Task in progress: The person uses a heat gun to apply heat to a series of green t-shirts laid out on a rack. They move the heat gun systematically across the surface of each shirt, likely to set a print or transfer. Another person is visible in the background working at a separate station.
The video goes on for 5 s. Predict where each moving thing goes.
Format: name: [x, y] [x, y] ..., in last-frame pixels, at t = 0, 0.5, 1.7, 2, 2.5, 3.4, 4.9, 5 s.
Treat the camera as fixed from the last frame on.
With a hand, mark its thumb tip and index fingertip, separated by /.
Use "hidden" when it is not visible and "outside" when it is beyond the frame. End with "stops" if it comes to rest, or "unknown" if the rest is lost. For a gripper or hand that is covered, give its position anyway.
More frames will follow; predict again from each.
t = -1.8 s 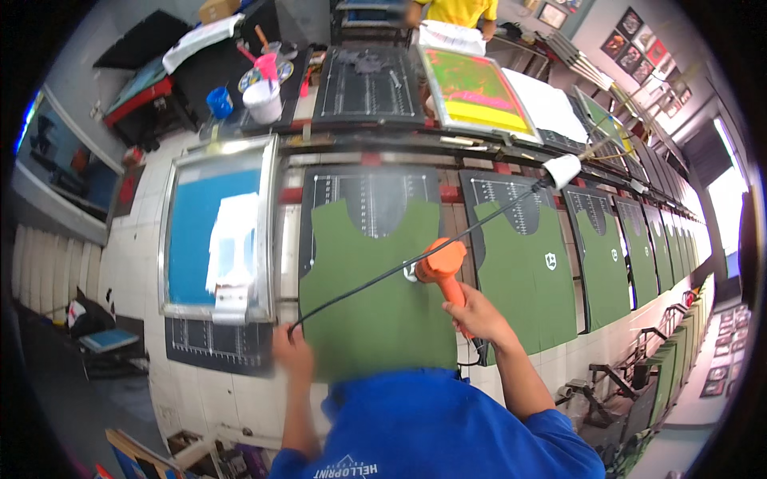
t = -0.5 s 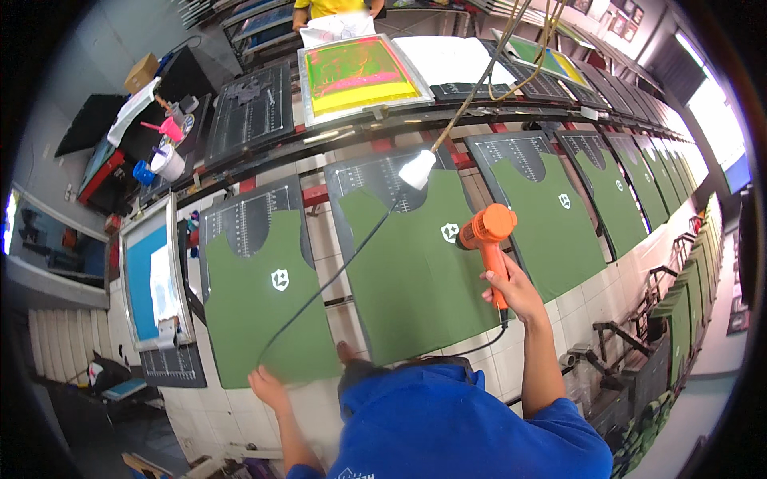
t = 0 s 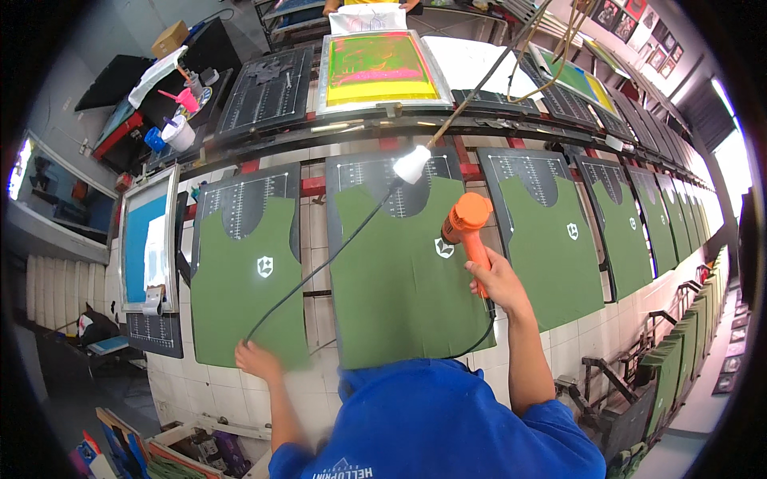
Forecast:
orange heat gun: [469, 225] [464, 224] [467, 239] [468, 238] [450, 223] [613, 225] [598, 220] [599, 221]
black power cord with white plug: [318, 271] [317, 280] [318, 275] [317, 274] [328, 262] [411, 324] [489, 291] [487, 285]
left hand: [248, 342]/[240, 341] [250, 344]/[242, 344] [250, 341]/[242, 343] [252, 339]/[245, 344] [249, 338]/[242, 344] [371, 394]/[370, 398] [455, 310]/[446, 306] [457, 308]/[450, 307]
right hand: [470, 264]/[468, 257] [465, 265]/[464, 253] [466, 281]/[466, 268] [465, 279]/[467, 271] [451, 263]/[449, 255] [615, 252]/[607, 247] [604, 248]/[598, 243] [605, 249]/[599, 244]

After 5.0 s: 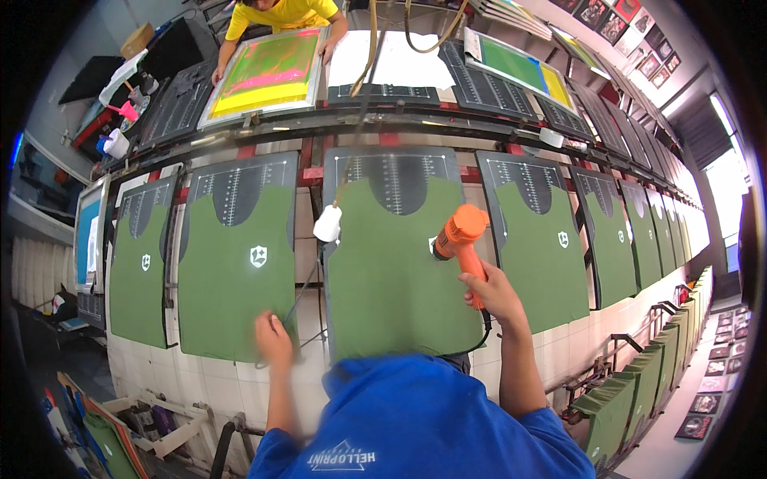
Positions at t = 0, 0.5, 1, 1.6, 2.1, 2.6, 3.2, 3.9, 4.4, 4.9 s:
orange heat gun: [463, 236] [461, 222] [520, 237] [593, 225] [592, 225] [591, 228] [594, 233] [593, 235] [594, 230] [591, 222]
black power cord with white plug: [300, 299] [302, 292] [398, 292] [419, 289] [413, 288] [579, 276] stops
left hand: [272, 317]/[270, 315] [301, 340]/[299, 346] [396, 341]/[389, 347] [413, 327]/[409, 337] [408, 330]/[402, 338] [590, 465]/outside [649, 384]/[665, 374] [609, 333]/[619, 321] [602, 331]/[608, 321] [673, 419]/[674, 416]
right hand: [464, 276]/[463, 267] [459, 263]/[458, 251] [527, 272]/[518, 263] [593, 251]/[587, 247] [593, 250]/[586, 246] [593, 255]/[585, 248] [595, 260]/[587, 253] [595, 263]/[588, 255] [596, 259]/[588, 253] [590, 250]/[584, 242]

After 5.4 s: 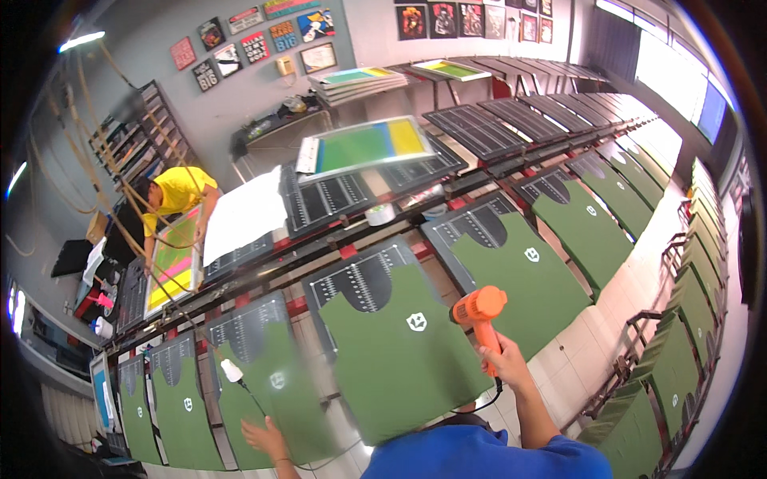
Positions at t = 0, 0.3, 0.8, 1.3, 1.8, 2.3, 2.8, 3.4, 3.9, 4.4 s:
orange heat gun: [481, 313] [543, 282] [555, 241] [540, 226] [542, 224] [543, 230] [545, 234] [574, 225] [606, 187] [597, 187]
black power cord with white plug: [260, 410] [290, 413] [454, 369] [467, 345] [457, 340] [454, 338] [465, 331] [564, 276] [626, 201] [602, 228]
left hand: [258, 421]/[242, 423] [283, 437]/[282, 442] [398, 412]/[395, 417] [419, 395]/[414, 401] [420, 397]/[417, 404] [419, 397]/[413, 404] [420, 396]/[416, 403] [480, 373]/[472, 379] [558, 306]/[553, 309] [563, 309]/[557, 313]
right hand: [482, 349]/[481, 332] [546, 312]/[542, 302] [568, 265]/[559, 260] [551, 247]/[546, 247] [552, 247]/[547, 245] [554, 252]/[549, 250] [559, 254]/[554, 255] [591, 241]/[580, 241] [618, 204]/[612, 205] [610, 203]/[608, 207]

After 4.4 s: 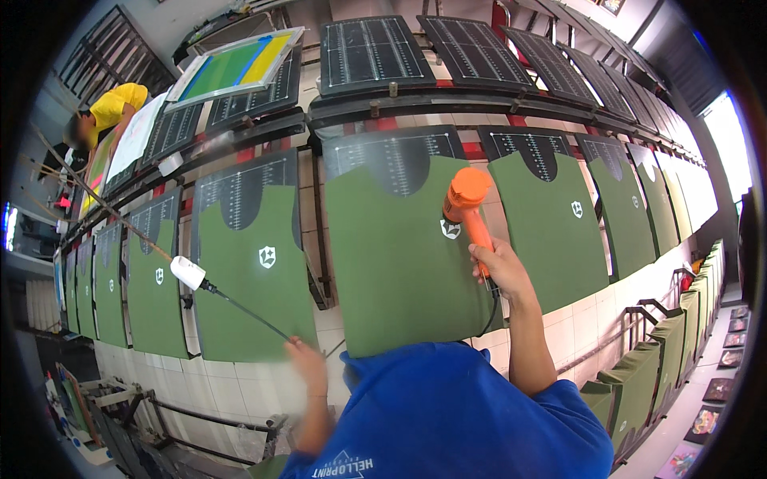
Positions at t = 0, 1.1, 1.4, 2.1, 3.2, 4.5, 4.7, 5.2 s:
orange heat gun: [466, 200] [476, 210] [475, 213] [507, 216] [600, 185] [602, 196] stops
black power cord with white plug: [252, 314] [249, 312] [246, 316] [239, 314] [431, 297] [412, 293] stops
left hand: [299, 341]/[298, 339] [299, 335]/[292, 335] [299, 334]/[293, 335] [288, 338]/[282, 338] [475, 312]/[472, 310] [463, 306]/[454, 309] [462, 307]/[453, 310] [457, 308]/[449, 313]
right hand: [473, 245]/[472, 249] [477, 257]/[475, 259] [476, 262]/[474, 262] [517, 260]/[510, 261] [608, 214]/[600, 217] [612, 226]/[607, 230] stops

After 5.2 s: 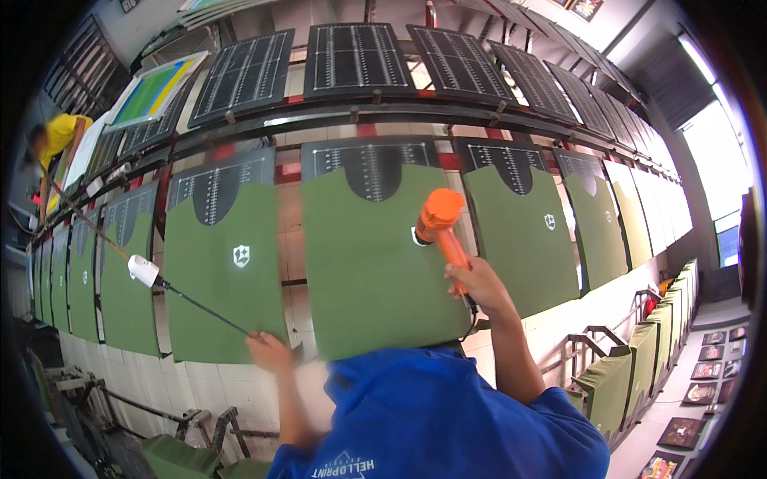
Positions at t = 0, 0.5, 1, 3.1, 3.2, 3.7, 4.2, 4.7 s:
orange heat gun: [440, 220] [539, 223] [583, 210] [577, 214] [577, 214] [577, 210] [582, 213] [632, 224]
black power cord with white plug: [210, 311] [214, 340] [404, 311] [370, 297] [370, 297] [361, 292] [358, 301] [563, 272]
left hand: [261, 333]/[256, 335] [268, 353]/[265, 354] [453, 327]/[451, 322] [423, 316]/[416, 319] [423, 316]/[416, 319] [419, 316]/[411, 319] [408, 325]/[398, 325] [558, 291]/[552, 291]
right hand: [448, 267]/[446, 266] [544, 262]/[537, 261] [590, 236]/[582, 239] [585, 244]/[578, 246] [585, 244]/[579, 246] [583, 240]/[576, 242] [591, 245]/[583, 245] [635, 248]/[628, 247]

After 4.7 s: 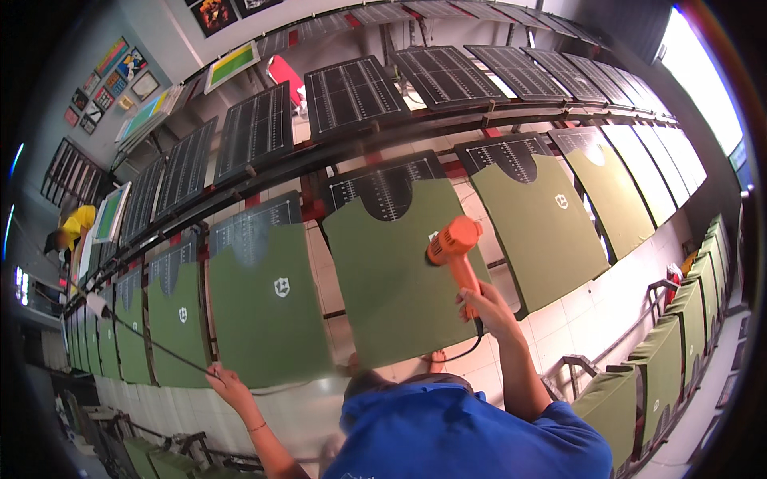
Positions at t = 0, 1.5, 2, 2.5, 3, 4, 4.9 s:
orange heat gun: [455, 245] [453, 210] [452, 217] [456, 221] [449, 222] [588, 209] [578, 174]
black power cord with white plug: [162, 348] [258, 326] [256, 332] [256, 333] [247, 328] [421, 289] [408, 275]
left hand: [216, 365]/[220, 364] [314, 353]/[314, 353] [316, 352]/[314, 351] [317, 350]/[316, 351] [315, 349]/[312, 351] [510, 310]/[506, 324] [484, 303]/[486, 315]
right hand: [464, 291]/[458, 290] [469, 245]/[469, 251] [465, 255]/[465, 259] [469, 262]/[469, 265] [465, 260]/[465, 264] [598, 242]/[590, 245] [597, 198]/[590, 205]

